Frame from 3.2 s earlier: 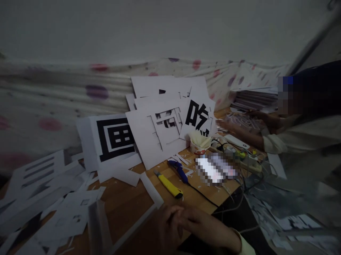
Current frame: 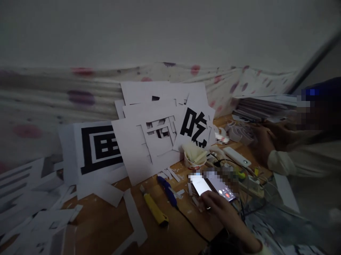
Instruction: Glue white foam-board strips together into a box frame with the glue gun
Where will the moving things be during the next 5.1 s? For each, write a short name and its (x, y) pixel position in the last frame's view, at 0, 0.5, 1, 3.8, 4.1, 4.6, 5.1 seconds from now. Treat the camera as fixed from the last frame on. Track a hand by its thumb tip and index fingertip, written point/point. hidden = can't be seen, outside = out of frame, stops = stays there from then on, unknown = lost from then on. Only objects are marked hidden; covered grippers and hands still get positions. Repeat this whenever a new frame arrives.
left hand: (157, 210)/(157, 207) outside outside unknown

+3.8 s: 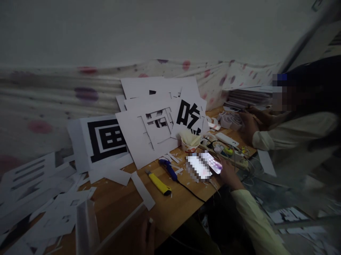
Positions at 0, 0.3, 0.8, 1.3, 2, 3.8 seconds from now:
right hand: (221, 169)/(216, 156) (221, 171)/(214, 159) (223, 166)/(220, 159) (230, 171)/(227, 164) (229, 169)/(225, 162) (230, 175)/(223, 162)

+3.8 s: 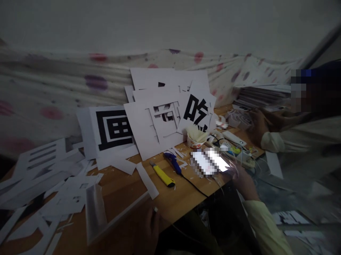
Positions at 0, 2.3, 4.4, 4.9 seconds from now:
left hand: (159, 213)/(157, 210) (158, 214)/(157, 209) (152, 211)/(152, 202) (153, 212)/(153, 203)
right hand: (234, 174)/(228, 161) (231, 171)/(223, 157) (224, 163)/(215, 149) (227, 166)/(218, 151)

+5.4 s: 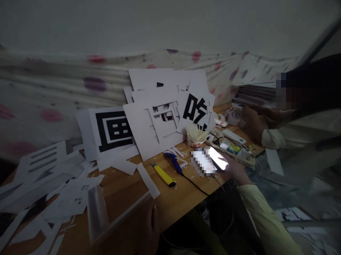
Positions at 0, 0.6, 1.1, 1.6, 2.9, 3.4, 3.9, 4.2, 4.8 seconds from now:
left hand: (155, 211)/(154, 202) (156, 209)/(153, 202) (155, 209)/(151, 201) (156, 210)/(153, 202) (156, 211)/(155, 204) (157, 209)/(155, 204) (159, 229)/(154, 216) (149, 216)/(149, 210) (149, 219)/(154, 211)
right hand: (228, 166)/(218, 152) (224, 163)/(215, 148) (226, 158)/(222, 149) (226, 162)/(217, 148) (229, 165)/(220, 150) (224, 167)/(218, 156) (165, 227)/(159, 225) (163, 222)/(162, 223) (157, 232)/(159, 231)

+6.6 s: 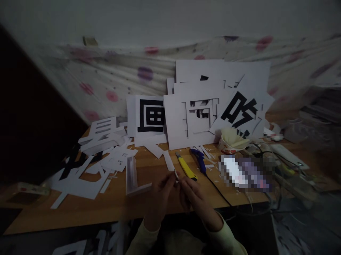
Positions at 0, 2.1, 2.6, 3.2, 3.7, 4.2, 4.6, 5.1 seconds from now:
U-shaped white foam-board frame: (142, 189) (142, 189) (142, 189) (142, 189) (149, 185) (153, 195) stops
short wide white foam-board strip: (155, 149) (155, 149) (155, 149) (155, 149) (155, 149) (155, 149) (154, 150) (176, 177)
right hand: (181, 180)/(180, 192) (289, 143)/(292, 144) (295, 145)/(293, 146) (236, 157)/(245, 172) (183, 185)/(183, 177) (182, 190)/(179, 182) (158, 152)/(161, 146) (172, 181)/(176, 189)

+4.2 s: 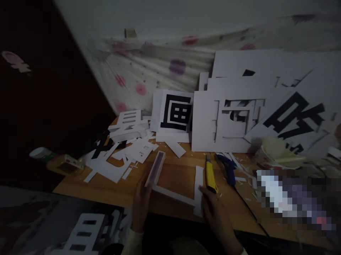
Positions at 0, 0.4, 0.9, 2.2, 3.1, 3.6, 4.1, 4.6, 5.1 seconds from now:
U-shaped white foam-board frame: (170, 195) (172, 195) (171, 194) (173, 195) (172, 192) (175, 189) (161, 184) (159, 172) (157, 173)
short wide white foam-board strip: (176, 148) (175, 149) (201, 184) (206, 186) (194, 173) (192, 174) (201, 172) (193, 176) (174, 193)
left hand: (150, 183)/(146, 175) (153, 187)/(148, 178) (151, 182)/(151, 175) (153, 182)/(151, 174) (153, 188)/(157, 182) unknown
right hand: (204, 199)/(200, 190) (180, 152)/(184, 146) (197, 187)/(199, 197) (192, 195)/(192, 206) (200, 186)/(202, 177) (202, 187)/(201, 179) (209, 186)/(206, 182) (207, 189)/(202, 186) (192, 196)/(188, 192)

